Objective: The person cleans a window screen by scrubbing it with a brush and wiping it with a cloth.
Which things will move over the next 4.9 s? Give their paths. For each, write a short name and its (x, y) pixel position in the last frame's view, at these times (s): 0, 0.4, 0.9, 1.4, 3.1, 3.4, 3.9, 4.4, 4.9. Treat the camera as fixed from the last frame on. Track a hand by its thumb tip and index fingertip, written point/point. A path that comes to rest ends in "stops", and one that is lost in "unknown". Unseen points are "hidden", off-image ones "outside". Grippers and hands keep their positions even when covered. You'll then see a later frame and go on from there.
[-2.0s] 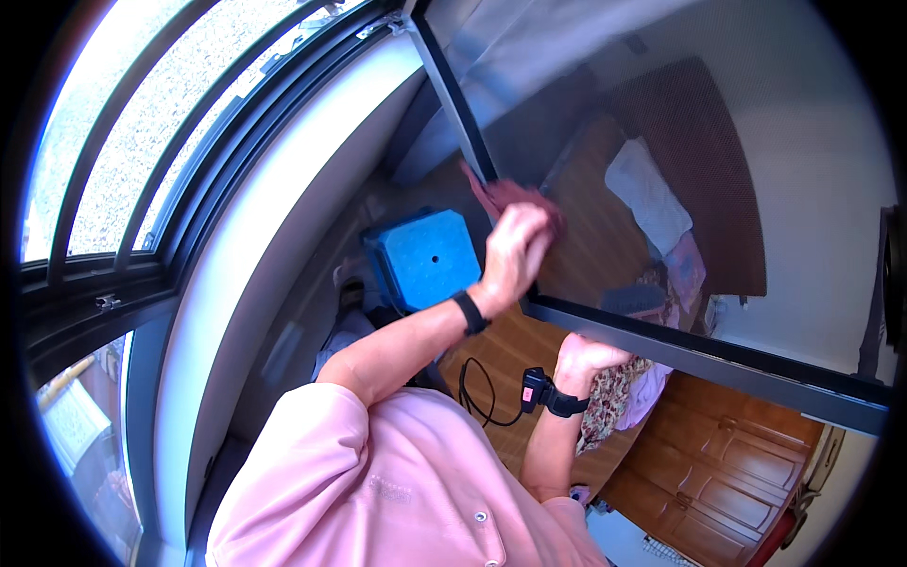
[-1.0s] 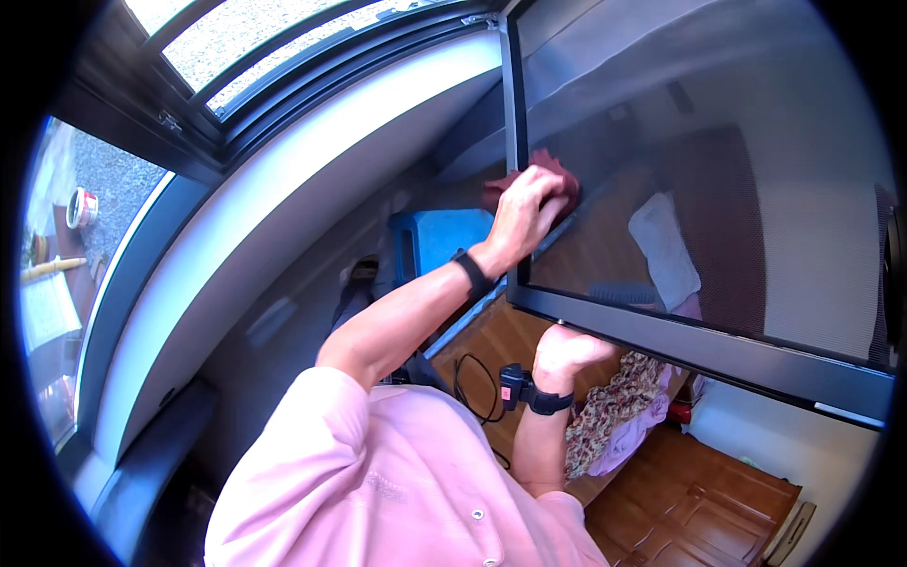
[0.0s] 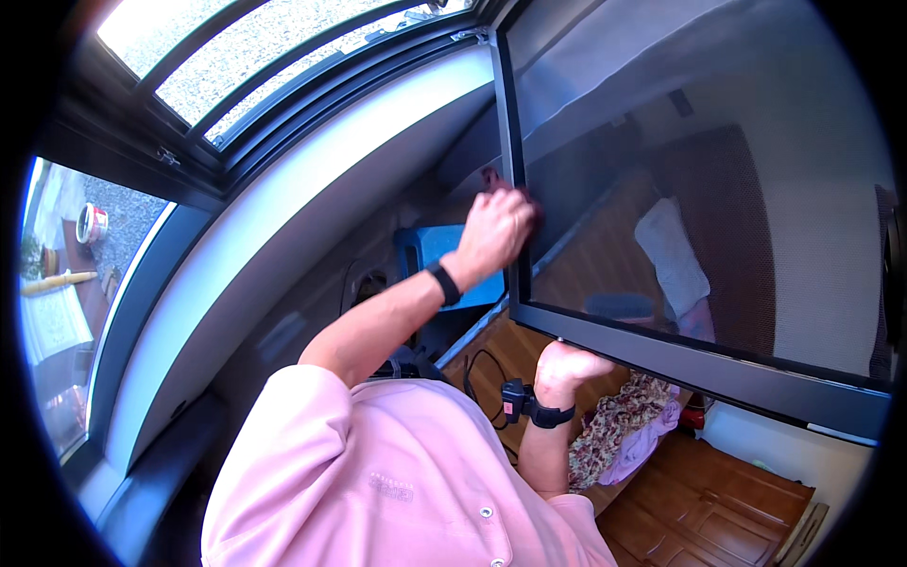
dark red cloth: (510, 198) (525, 226) (512, 321) (503, 225) (523, 194) (558, 257) (575, 229) (551, 214) (529, 258)
left hand: (525, 230)/(530, 217) (524, 228)/(529, 221) (529, 296)/(537, 285) (527, 276)/(533, 264) (532, 237)/(536, 227) (553, 288)/(562, 279) (568, 269)/(580, 258) (571, 255)/(576, 241) (556, 310)/(564, 299)

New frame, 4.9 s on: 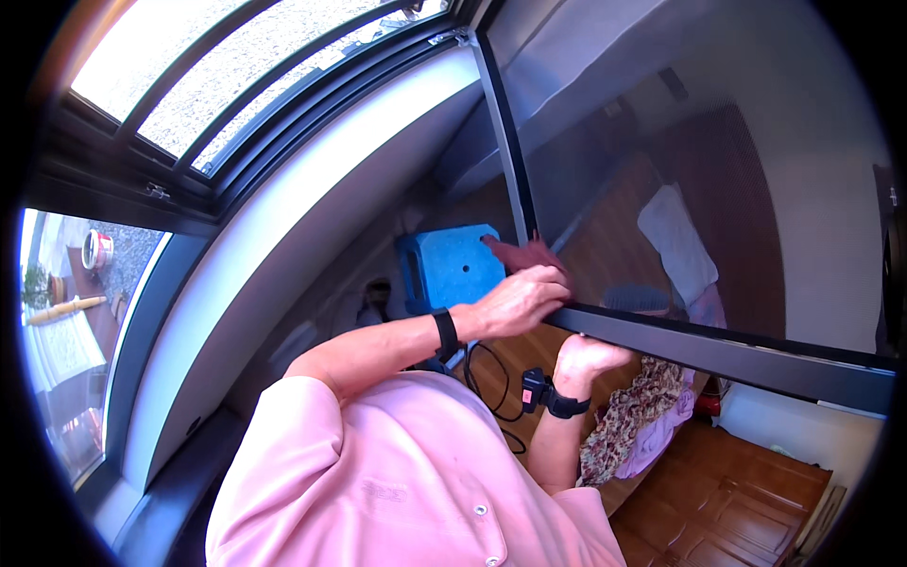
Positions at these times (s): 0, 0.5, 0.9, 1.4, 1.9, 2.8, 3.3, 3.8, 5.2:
dark red cloth: (530, 259) (547, 258) (544, 251) (564, 248) (543, 252) (546, 236) (529, 257) (537, 267) (574, 194)
left hand: (560, 309)/(568, 298) (563, 300)/(569, 289) (557, 296)/(566, 285) (574, 283)/(582, 272) (544, 253)/(546, 242) (571, 243)/(578, 232) (547, 284)/(558, 262) (561, 285)/(570, 275) (628, 229)/(637, 216)

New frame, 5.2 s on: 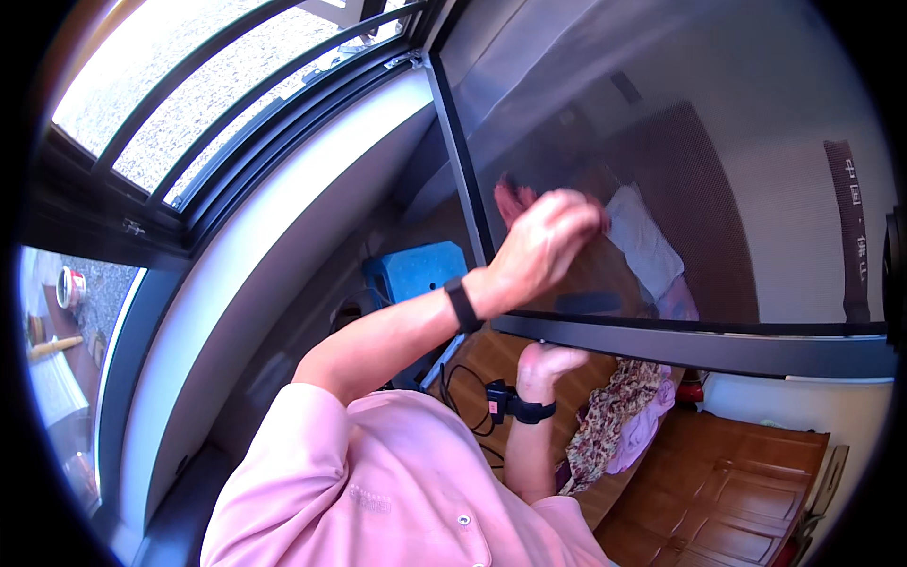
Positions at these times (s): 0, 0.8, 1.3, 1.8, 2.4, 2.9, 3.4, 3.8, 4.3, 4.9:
dark red cloth: (527, 207) (579, 237) (548, 249) (576, 248) (509, 199) (592, 112) (568, 133) (571, 99) (569, 153) (543, 247)
left hand: (582, 235)/(589, 222) (579, 240)/(591, 226) (545, 260)/(554, 250) (571, 253)/(581, 242) (581, 219)/(592, 204) (593, 120)/(599, 107) (608, 147)/(619, 132) (587, 118)/(601, 105) (567, 165)/(578, 156) (574, 287)/(591, 276)

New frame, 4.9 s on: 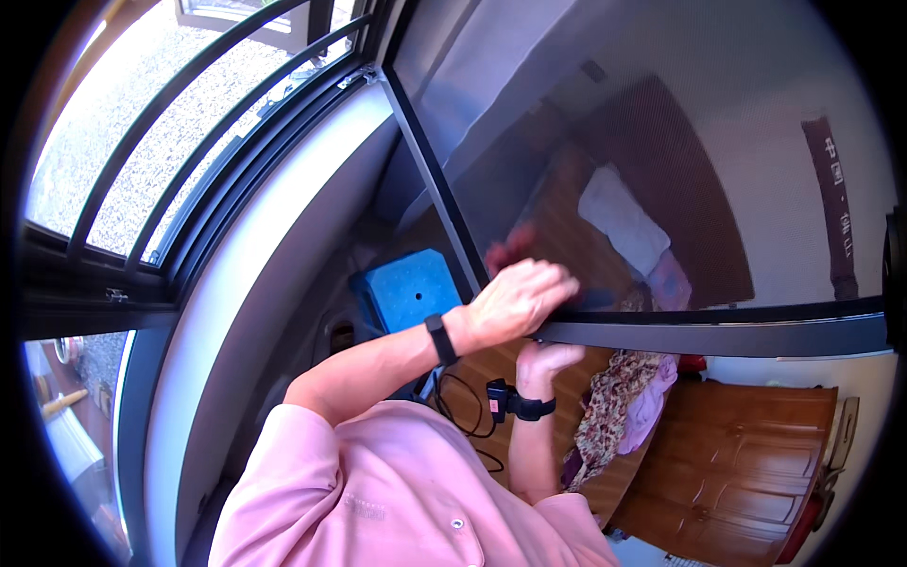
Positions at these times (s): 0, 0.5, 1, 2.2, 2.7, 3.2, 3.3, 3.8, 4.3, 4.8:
dark red cloth: (519, 255) (491, 257) (432, 210) (450, 182) (467, 211) (459, 246) (454, 239) (431, 212) stops
pink and grey scrub brush: (590, 301) (588, 301) (587, 300) (598, 303) (586, 343) (500, 335) (493, 303) (464, 201) (441, 147) (419, 120)
black-framed window screen: (624, 156) (621, 158) (616, 164) (615, 144) (616, 122) (618, 141) (617, 140) (612, 144) (605, 147) (597, 159)
left hand: (555, 292)/(571, 280) (531, 296)/(545, 282) (467, 221)/(470, 215) (467, 220)/(473, 207) (468, 223)/(467, 216) (446, 203)/(461, 210) (446, 201)/(461, 208) (422, 172)/(439, 178) (428, 162)/(454, 177) (428, 165)/(442, 181)
right hand: (586, 324)/(576, 300) (594, 322)/(583, 298) (596, 322)/(587, 302) (617, 325)/(607, 296) (605, 344)/(591, 345) (492, 355)/(516, 320) (484, 326)/(505, 293) (462, 218)/(479, 206) (437, 165)/(450, 143) (422, 140)/(431, 112)

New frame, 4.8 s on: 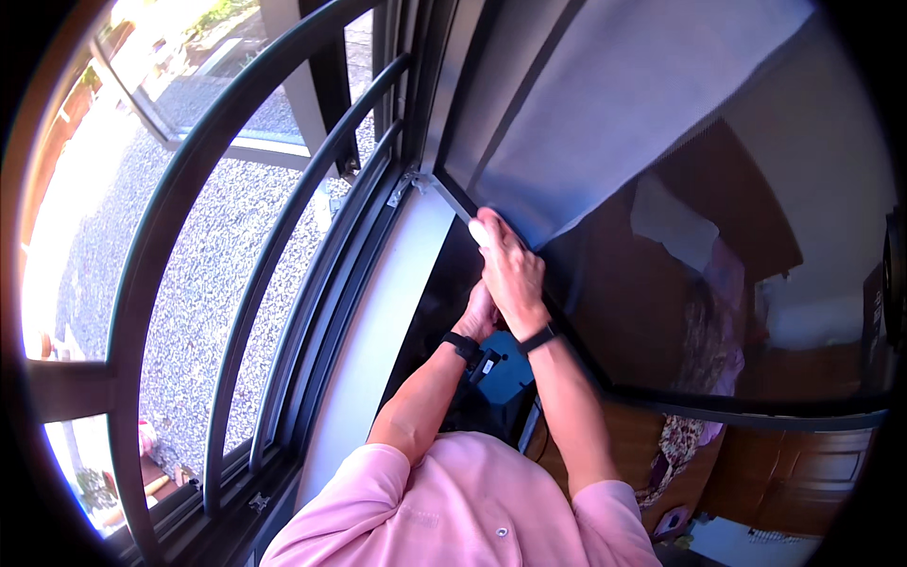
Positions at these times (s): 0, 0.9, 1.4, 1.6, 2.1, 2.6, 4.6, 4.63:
pink and grey scrub brush: (483, 228) (532, 286) (480, 220) (479, 227) (502, 245) (553, 315) (468, 203) (473, 215)
black-framed window screen: (659, 220) (657, 227) (659, 225) (656, 233) (653, 233) (652, 238) (667, 235) (661, 231)
right hand: (491, 247)/(494, 218) (536, 311)/(528, 274) (486, 245)/(490, 210) (483, 250)/(486, 215) (506, 266)/(513, 233) (546, 330)/(556, 298) (473, 219)/(471, 186) (482, 235)/(482, 199)

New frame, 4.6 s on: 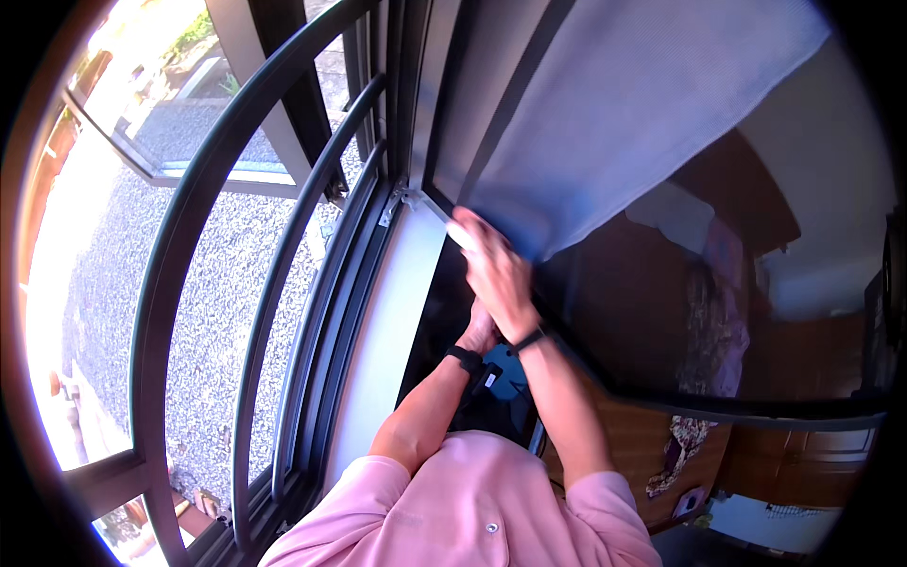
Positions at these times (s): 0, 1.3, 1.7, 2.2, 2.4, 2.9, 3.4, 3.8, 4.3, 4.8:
dark red cloth: hidden (497, 311) (495, 312) (472, 274) (444, 201) (527, 285) (483, 234) (498, 283) (450, 219) (426, 207)
pink and grey scrub brush: (463, 230) (582, 422) (661, 403) (645, 332) (647, 336) (653, 342) (657, 345) (655, 343) (649, 341) (648, 336)
black-framed window screen: (655, 224) (654, 184) (654, 183) (659, 186) (657, 185) (652, 187) (653, 192) (649, 188) (652, 195) (644, 191)
left hand: (495, 276)/(515, 280) (480, 268)/(508, 282) (479, 269)/(507, 278) (461, 264)/(457, 254) (447, 208)/(430, 193) (526, 286)/(516, 276) (486, 246)/(483, 237) (488, 278)/(474, 276) (476, 237)/(467, 221) (456, 222)/(448, 205)
right hand: (474, 248)/(470, 213) (581, 434)/(583, 412) (665, 410)/(662, 398) (660, 355)/(651, 339) (663, 360)/(656, 340) (668, 369)/(668, 349) stops

